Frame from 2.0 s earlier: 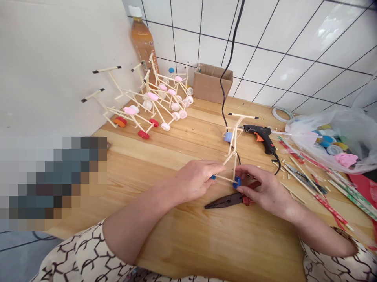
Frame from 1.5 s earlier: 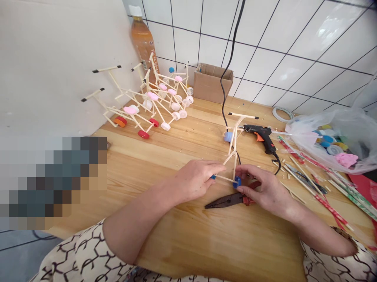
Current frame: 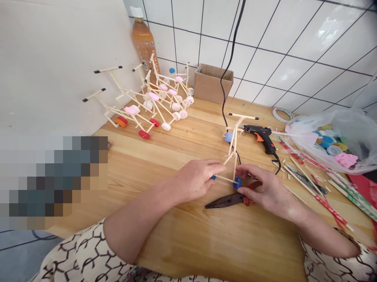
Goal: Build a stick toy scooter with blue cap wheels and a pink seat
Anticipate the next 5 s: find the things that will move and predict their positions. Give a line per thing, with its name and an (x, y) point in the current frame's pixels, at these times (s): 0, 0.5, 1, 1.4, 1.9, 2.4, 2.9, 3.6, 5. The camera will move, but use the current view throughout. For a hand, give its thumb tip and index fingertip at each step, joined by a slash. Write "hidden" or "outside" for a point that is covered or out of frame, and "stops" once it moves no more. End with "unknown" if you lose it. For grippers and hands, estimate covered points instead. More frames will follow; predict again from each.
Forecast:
right hand: (240, 187)/(234, 172) (257, 200)/(247, 184) (257, 198)/(245, 189) (255, 200)/(247, 191) (254, 200)/(248, 192) (251, 196)/(246, 182) (239, 173)/(236, 172) (234, 173)/(235, 178) (234, 172)/(236, 180)

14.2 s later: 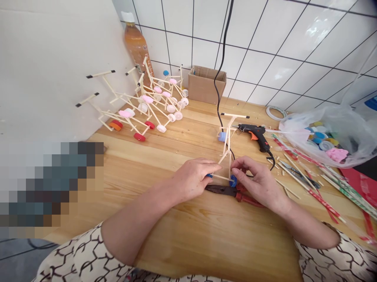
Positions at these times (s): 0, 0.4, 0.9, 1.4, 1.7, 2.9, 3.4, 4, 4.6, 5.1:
right hand: (233, 170)/(232, 172) (234, 175)/(228, 176) (236, 181)/(227, 175) stops

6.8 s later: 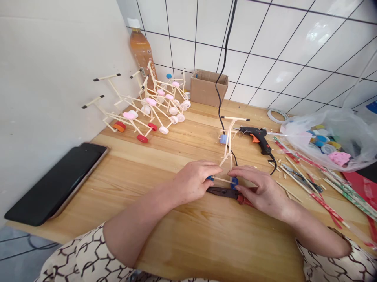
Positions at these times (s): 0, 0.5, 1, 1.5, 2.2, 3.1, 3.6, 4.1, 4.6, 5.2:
left hand: (213, 181)/(224, 175) (213, 182)/(223, 176) (213, 182)/(223, 176) (213, 182)/(223, 176) (212, 182)/(224, 175) (213, 182)/(224, 176) (213, 182)/(223, 176) (218, 182)/(225, 170) (217, 164)/(216, 171) (210, 161)/(211, 165)
right hand: (238, 183)/(228, 177) (237, 184)/(228, 176) (237, 184)/(228, 177) (237, 183)/(227, 176) (237, 178)/(235, 174) (232, 175)/(232, 179) (231, 175)/(232, 179) (240, 168)/(237, 170) (255, 164)/(251, 165) (225, 238)/(220, 244)

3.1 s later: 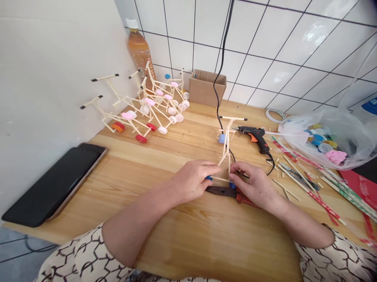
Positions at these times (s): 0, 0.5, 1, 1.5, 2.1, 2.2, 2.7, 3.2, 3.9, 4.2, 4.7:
left hand: (212, 181)/(223, 175) (212, 181)/(222, 175) (216, 181)/(224, 169) (215, 163)/(214, 170) (208, 161)/(209, 165) (208, 160)/(209, 163) (208, 160)/(209, 165) (210, 158)/(209, 165) (197, 159)/(210, 158) (197, 163)/(210, 161) (201, 156)/(204, 155)
right hand: (231, 174)/(231, 178) (229, 174)/(231, 178) (238, 167)/(236, 169) (253, 163)/(249, 164) (224, 237)/(219, 242) (223, 234)/(219, 241) (225, 235)/(222, 242) (225, 236)/(223, 243) stops

